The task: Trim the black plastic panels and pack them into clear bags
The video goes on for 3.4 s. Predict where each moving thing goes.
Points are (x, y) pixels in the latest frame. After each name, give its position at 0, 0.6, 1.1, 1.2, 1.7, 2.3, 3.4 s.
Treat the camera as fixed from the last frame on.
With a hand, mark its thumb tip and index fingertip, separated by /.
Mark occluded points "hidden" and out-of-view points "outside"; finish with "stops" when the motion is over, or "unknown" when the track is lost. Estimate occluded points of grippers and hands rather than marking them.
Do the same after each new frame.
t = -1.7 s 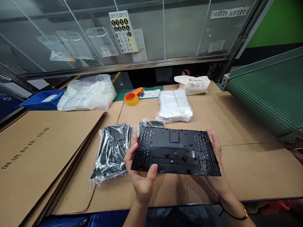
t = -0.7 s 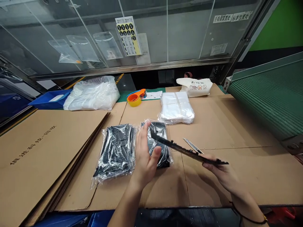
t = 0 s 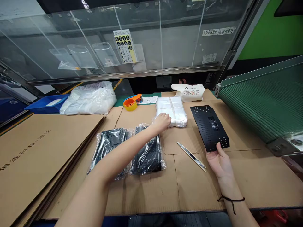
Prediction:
black plastic panel: (209, 127) (209, 128) (209, 128) (208, 128) (192, 130) (186, 133) (190, 158)
clear plastic bag: hidden hidden hidden hidden (169, 112) (168, 113) (170, 120)
left hand: (166, 121)/(168, 122) (164, 117)/(165, 119) (165, 117)/(167, 119) (166, 117)/(166, 118) (170, 116)/(167, 118) (165, 103)/(165, 105) (171, 128)/(172, 128)
right hand: (217, 141)/(214, 137) (216, 142)/(213, 137) (216, 142)/(211, 138) (215, 143)/(210, 139) (196, 149)/(194, 148) (190, 150)/(190, 153) (194, 180)/(193, 177)

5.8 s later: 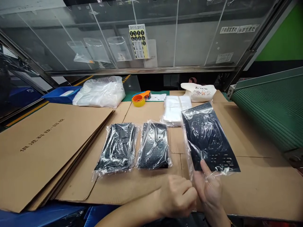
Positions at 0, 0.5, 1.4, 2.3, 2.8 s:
black plastic panel: (208, 139) (183, 142) (181, 149) (167, 156) (113, 141)
clear plastic bag: (207, 140) (184, 144) (182, 150) (171, 158) (114, 143)
left hand: (194, 196)/(190, 206) (166, 148)/(177, 140) (153, 132)/(153, 125) (154, 147)/(151, 137) (103, 134)/(103, 131)
right hand: (202, 160)/(201, 161) (197, 164)/(196, 154) (195, 166)/(191, 157) (203, 162)/(206, 163) (192, 171)/(191, 169)

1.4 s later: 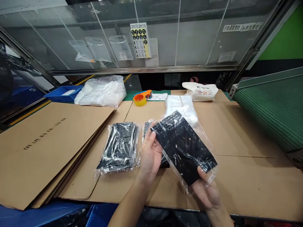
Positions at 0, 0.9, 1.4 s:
black plastic panel: (183, 148) (169, 155) (115, 140)
clear plastic bag: (184, 149) (173, 157) (116, 142)
left hand: (155, 131)/(155, 124) (156, 146)/(152, 137) (106, 133)/(105, 130)
right hand: (197, 165)/(193, 157) (205, 162)/(208, 162) (193, 171)/(193, 169)

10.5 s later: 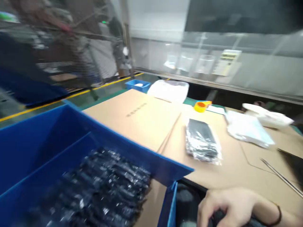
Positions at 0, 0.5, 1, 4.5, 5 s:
stack of bagged black panels: (202, 140) (204, 138) (203, 137) outside outside
right hand: outside (216, 139)/(208, 133) (216, 142)/(210, 134) outside outside

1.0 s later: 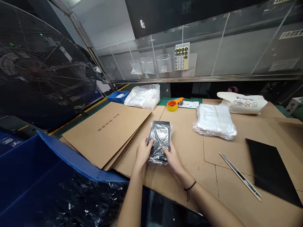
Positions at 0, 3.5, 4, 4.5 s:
stack of bagged black panels: (159, 141) outside outside outside
left hand: (153, 139)/(152, 136) outside unknown
right hand: (163, 146)/(163, 137) outside outside outside

